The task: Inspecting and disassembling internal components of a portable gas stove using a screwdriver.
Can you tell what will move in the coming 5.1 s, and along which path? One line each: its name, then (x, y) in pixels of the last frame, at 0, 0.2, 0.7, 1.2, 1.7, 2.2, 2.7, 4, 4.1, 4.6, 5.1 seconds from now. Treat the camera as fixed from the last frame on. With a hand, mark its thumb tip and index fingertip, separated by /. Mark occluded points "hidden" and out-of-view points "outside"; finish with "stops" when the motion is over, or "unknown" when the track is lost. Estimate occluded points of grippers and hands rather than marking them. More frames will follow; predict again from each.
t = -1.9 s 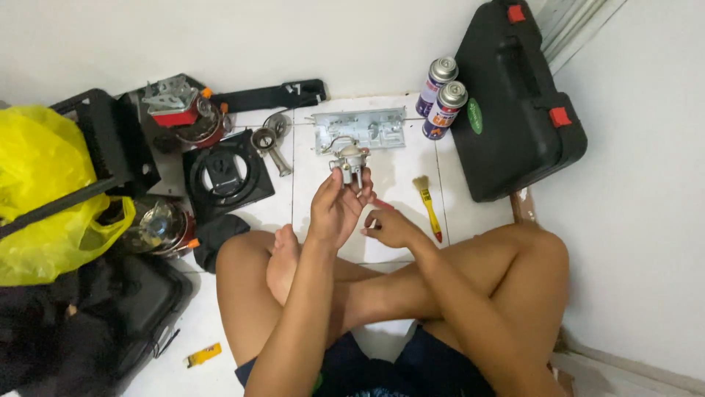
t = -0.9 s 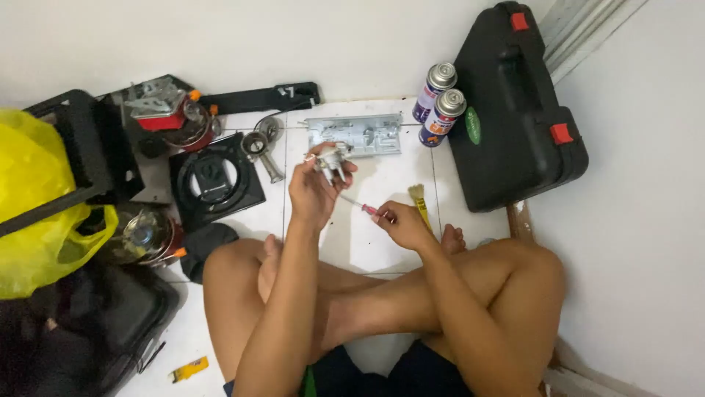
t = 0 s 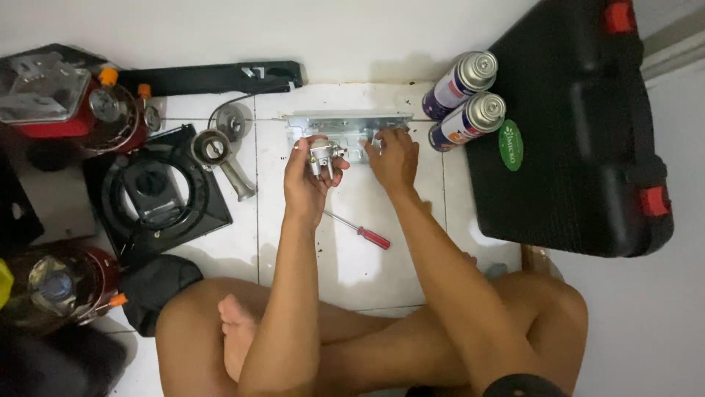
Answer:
silver gas regulator valve: (322, 154) (322, 153) (348, 148) (340, 147) (353, 150) (368, 153) (371, 154) (370, 154) (369, 155) (366, 155) (328, 146)
small forked metal bracket: hidden hidden (393, 160) (368, 166) (378, 172) (380, 171) (373, 176) (378, 173) (377, 174) (374, 172) (337, 153)
left hand: (297, 139)/(319, 139) (295, 137)/(320, 134) (362, 165)/(348, 129) (365, 157)/(343, 131) (378, 170)/(356, 135) (359, 155)/(367, 134) (364, 155)/(367, 133) (374, 167)/(367, 138) (372, 167)/(366, 139) (372, 167)/(362, 138) (337, 149)/(322, 125)
right hand: (369, 145)/(375, 141) (369, 144)/(371, 146) (407, 165)/(402, 160) (375, 178)/(370, 175) (388, 177)/(386, 166) (394, 174)/(392, 165) (390, 173)/(383, 170) (387, 172)/(382, 169) (386, 172)/(383, 168) (386, 170)/(380, 170) (420, 150)/(416, 152)

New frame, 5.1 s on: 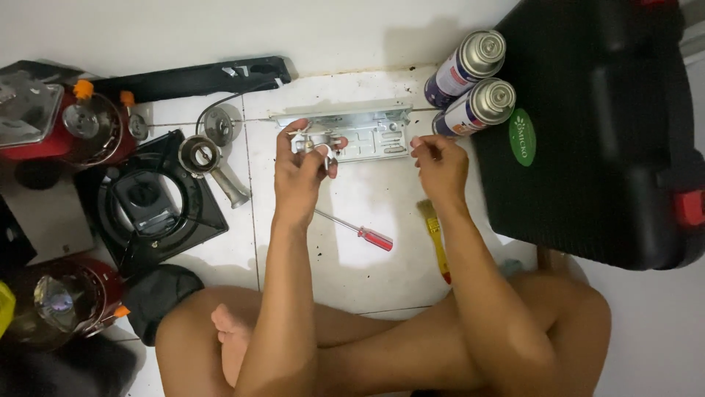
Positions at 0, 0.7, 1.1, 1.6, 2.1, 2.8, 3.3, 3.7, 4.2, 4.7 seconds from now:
silver gas regulator valve: (313, 146) (310, 143) (311, 140) (311, 143) (335, 146) (344, 152) (337, 151) (338, 152) stops
small forked metal bracket: (323, 153) (318, 151) (320, 149) (319, 152) (339, 158) (348, 170) (340, 167) (338, 166) (346, 168) (347, 169)
left hand: (322, 149)/(305, 122) (316, 148)/(298, 121) (313, 147)/(298, 125) (314, 145)/(299, 125) (330, 147)/(325, 131) (341, 156)/(338, 134) (335, 154)/(330, 129) (322, 141)/(327, 130) (325, 134)/(334, 134) (320, 133)/(335, 136)
right hand: (418, 142)/(414, 146) (390, 147)/(388, 145) (376, 130)/(377, 131) (374, 132)/(374, 133) (369, 159)/(368, 156) (360, 157)/(358, 154) (376, 155)/(381, 153) (362, 176)/(349, 163) (362, 172)/(347, 167) (356, 172)/(343, 172)

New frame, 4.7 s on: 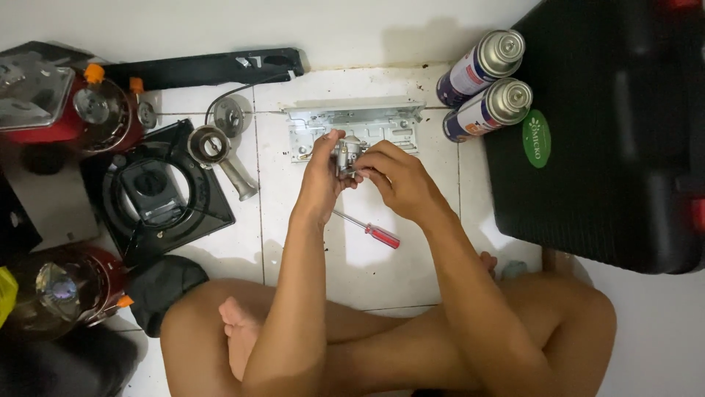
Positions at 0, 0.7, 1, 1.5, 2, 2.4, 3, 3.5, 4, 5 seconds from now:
left hand: (331, 130)/(344, 133) (344, 136)/(347, 131) (356, 159)/(348, 133) stops
right hand: (366, 170)/(353, 169) (374, 166)/(366, 163) (372, 161)/(365, 158) (375, 159)/(370, 155) (373, 158)/(376, 153) (371, 155)/(372, 153) (374, 151)/(368, 152) (375, 148)/(369, 149) (371, 151)/(364, 150) (371, 161)/(369, 158)

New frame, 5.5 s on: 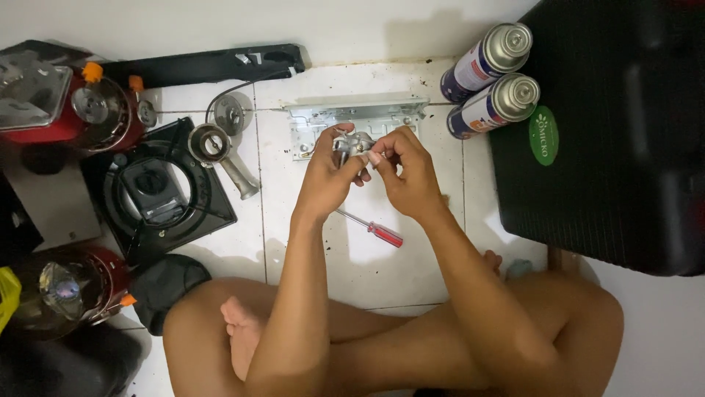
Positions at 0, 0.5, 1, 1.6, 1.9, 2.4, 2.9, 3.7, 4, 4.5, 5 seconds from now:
silver gas regulator valve: (354, 146) (356, 146) (357, 144) (354, 145) (352, 145) (352, 146) (341, 141) (318, 132) stops
red-handled screwdriver: (371, 226) (371, 226) (371, 226) (371, 226) (371, 226) (371, 226) (371, 226) (456, 186) (428, 204) (422, 200) (422, 200)
small forked metal bracket: (365, 160) (366, 157) (365, 157) (364, 157) (363, 158) (364, 159) (354, 149) (338, 137) stops
left hand: (364, 156)/(353, 129) (369, 162)/(356, 124) (362, 152)/(354, 125) (362, 151)/(352, 132) (359, 148)/(351, 134) (360, 149)/(351, 135) (345, 140)/(340, 125) (327, 134)/(311, 111) (320, 134)/(299, 113) (327, 135)/(304, 113) (329, 136)/(306, 113)
right hand: (374, 153)/(375, 155) (381, 157)/(381, 157) (376, 152)/(380, 156) (374, 154)/(377, 151) (372, 148)/(370, 150) (375, 152)/(370, 151) (393, 189)/(393, 177) (461, 205)/(461, 177) (436, 222)/(430, 196) (427, 217)/(424, 195) (427, 213)/(425, 195)

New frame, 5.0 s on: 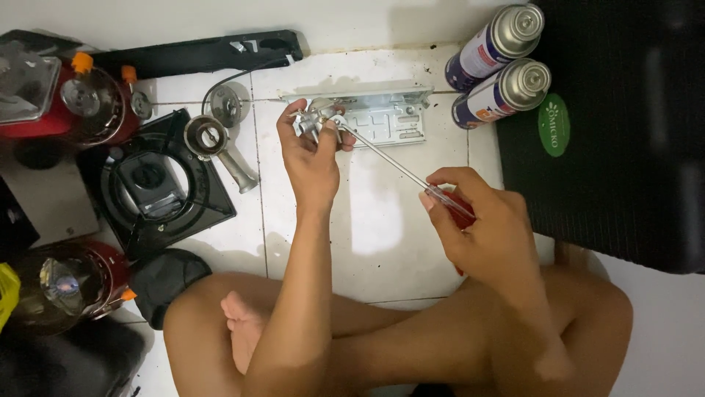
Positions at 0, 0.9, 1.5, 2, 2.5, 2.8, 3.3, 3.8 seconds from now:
silver gas regulator valve: (316, 121) (316, 119) (319, 120) (322, 118) (329, 115) (337, 114) (341, 120) (347, 128)
red-handled screwdriver: (425, 187) (420, 189) (421, 192) (425, 187) (433, 183) (443, 183) (437, 186) (428, 183)
small forked metal bracket: (336, 125) (337, 125) (340, 126) (340, 125) (347, 128) (354, 131) (357, 138) (356, 140)
left hand: (328, 125)/(304, 102) (329, 125)/(306, 102) (331, 125)/(309, 103) (333, 125)/(311, 101) (341, 127)/(317, 96) (351, 138)/(329, 98) (353, 145)/(333, 100) (344, 144)/(342, 111)
right hand: (431, 203)/(428, 184) (426, 205)/(424, 189) (428, 206)/(424, 189) (432, 202)/(428, 187) (444, 203)/(441, 184) (445, 199)/(463, 180) (442, 212)/(456, 183) (431, 198)/(452, 181)

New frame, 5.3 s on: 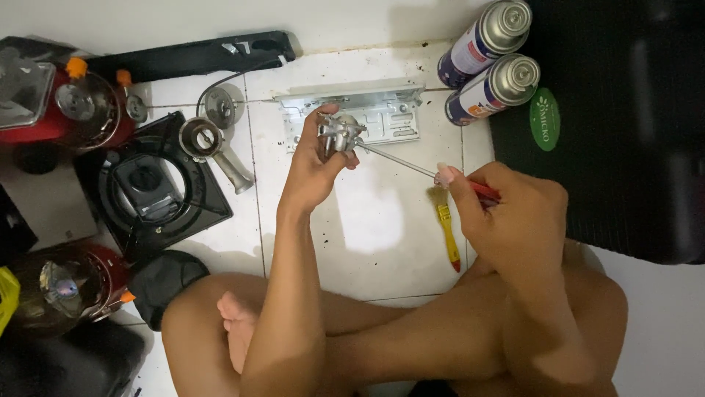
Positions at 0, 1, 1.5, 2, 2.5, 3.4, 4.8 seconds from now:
silver gas regulator valve: (342, 130) (349, 132) (349, 131) (349, 134) (340, 120) (318, 118) (317, 118)
red-handled screwdriver: (436, 176) (439, 173) (458, 169) (466, 175) (443, 179) (422, 178) (419, 195)
small forked metal bracket: (352, 143) (359, 143) (359, 146) (358, 153) (352, 136) (336, 130) (334, 131)
left hand: (341, 161)/(336, 108) (349, 156)/(343, 107) (351, 170)/(334, 92) (363, 165)/(341, 99) (351, 145)/(327, 99) (333, 142)/(303, 103) (328, 142)/(303, 103)
right hand: (446, 173)/(471, 189) (449, 168)/(478, 190) (462, 177)/(479, 164) (472, 180)/(491, 167) (446, 192)/(460, 178) (434, 186)/(443, 191) (426, 202)/(428, 195)

